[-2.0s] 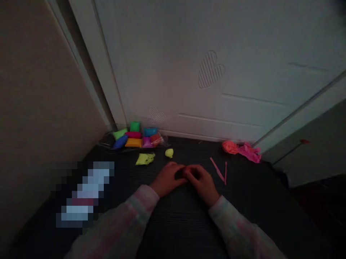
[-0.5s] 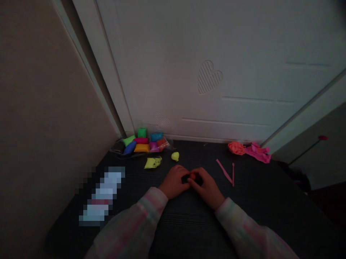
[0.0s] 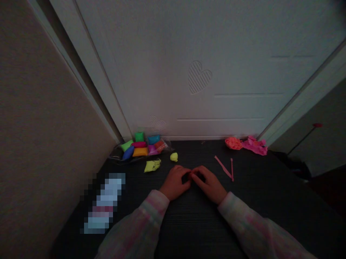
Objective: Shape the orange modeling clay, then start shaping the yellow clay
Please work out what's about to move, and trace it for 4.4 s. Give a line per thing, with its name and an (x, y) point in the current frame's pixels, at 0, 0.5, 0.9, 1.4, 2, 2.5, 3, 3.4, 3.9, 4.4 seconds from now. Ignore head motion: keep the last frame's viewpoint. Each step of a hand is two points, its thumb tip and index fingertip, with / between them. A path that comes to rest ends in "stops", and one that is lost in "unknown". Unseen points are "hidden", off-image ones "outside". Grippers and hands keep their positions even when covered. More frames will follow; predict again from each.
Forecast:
right hand: (193, 176)/(191, 175) (194, 175)/(191, 174) (196, 174)/(192, 174) (197, 175)/(193, 176) (197, 176)/(192, 177) (197, 174)/(193, 170) (197, 174)/(193, 168) stops

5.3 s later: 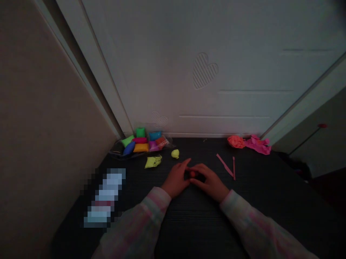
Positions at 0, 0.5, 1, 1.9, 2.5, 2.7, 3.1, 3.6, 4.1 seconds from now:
left hand: (192, 181)/(191, 159) (184, 172)/(187, 158) (184, 168)/(185, 159) (194, 177)/(195, 171) (196, 180)/(197, 175) (196, 181)/(198, 172) (197, 180)/(198, 171) (197, 181)/(198, 170) (193, 178)/(198, 167)
right hand: (191, 180)/(187, 170) (192, 178)/(192, 173) (193, 176)/(193, 170) (194, 178)/(194, 171) (192, 181)/(189, 172) (192, 181)/(189, 174) (192, 181)/(188, 174) (190, 181)/(185, 174) (194, 185)/(190, 175)

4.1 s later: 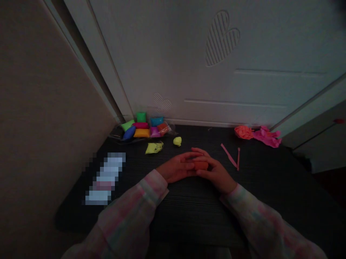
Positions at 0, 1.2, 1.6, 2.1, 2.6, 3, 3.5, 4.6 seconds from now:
left hand: (195, 166)/(201, 155) (189, 154)/(191, 151) (189, 154)/(191, 152) (189, 154)/(191, 152) (189, 154)/(190, 152) (189, 154)/(191, 152) (189, 154)/(191, 152) (195, 163)/(199, 159)
right hand: (196, 173)/(192, 162) (191, 168)/(194, 166) (192, 166)/(198, 168) (193, 165)/(198, 167) (190, 168)/(196, 163) (193, 166)/(198, 165) (194, 166)/(198, 165) (195, 168)/(195, 157)

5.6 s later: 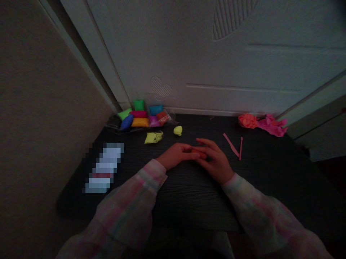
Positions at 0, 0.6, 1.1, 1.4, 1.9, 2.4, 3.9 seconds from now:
orange modeling clay piece: (200, 154) (200, 154) (200, 156) (199, 155) (199, 155) (197, 145) (198, 150)
left hand: (199, 157)/(205, 155) (199, 156)/(204, 154) (201, 160)/(205, 157) (201, 160)/(204, 159) (201, 159)/(203, 156) (197, 152)/(198, 143) (198, 155)/(199, 150)
right hand: (195, 158)/(192, 149) (196, 157)/(193, 149) (195, 158)/(191, 150) (194, 159)/(190, 150) (195, 158)/(191, 150) (201, 152)/(202, 142) (199, 149)/(200, 150)

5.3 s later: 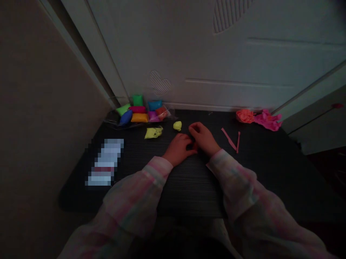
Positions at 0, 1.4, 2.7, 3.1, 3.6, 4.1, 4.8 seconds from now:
orange modeling clay piece: (195, 145) (193, 146) (196, 143) (196, 147) (201, 152) stops
left hand: (197, 153)/(194, 148) (196, 152)/(193, 147) (184, 137)/(187, 131) (186, 135)/(188, 132) (186, 136)/(188, 133) stops
right hand: (189, 128)/(189, 129) (189, 132)/(188, 133) (194, 149)/(195, 136) (194, 155)/(193, 138) (202, 168)/(201, 149) unknown

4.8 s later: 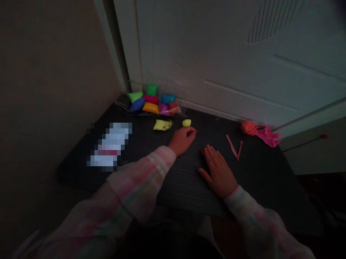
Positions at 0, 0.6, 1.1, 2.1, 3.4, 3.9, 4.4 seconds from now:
left hand: (194, 134)/(197, 134) (189, 126)/(191, 126) (188, 126)/(191, 127) (189, 126)/(191, 128) (189, 126)/(191, 128) (189, 126)/(191, 128) (186, 124)/(188, 126)
right hand: (198, 168)/(202, 148) (196, 137)/(196, 128) (197, 145)/(197, 136) (195, 139)/(198, 130) (196, 152)/(197, 139) (193, 142)/(196, 131) unknown

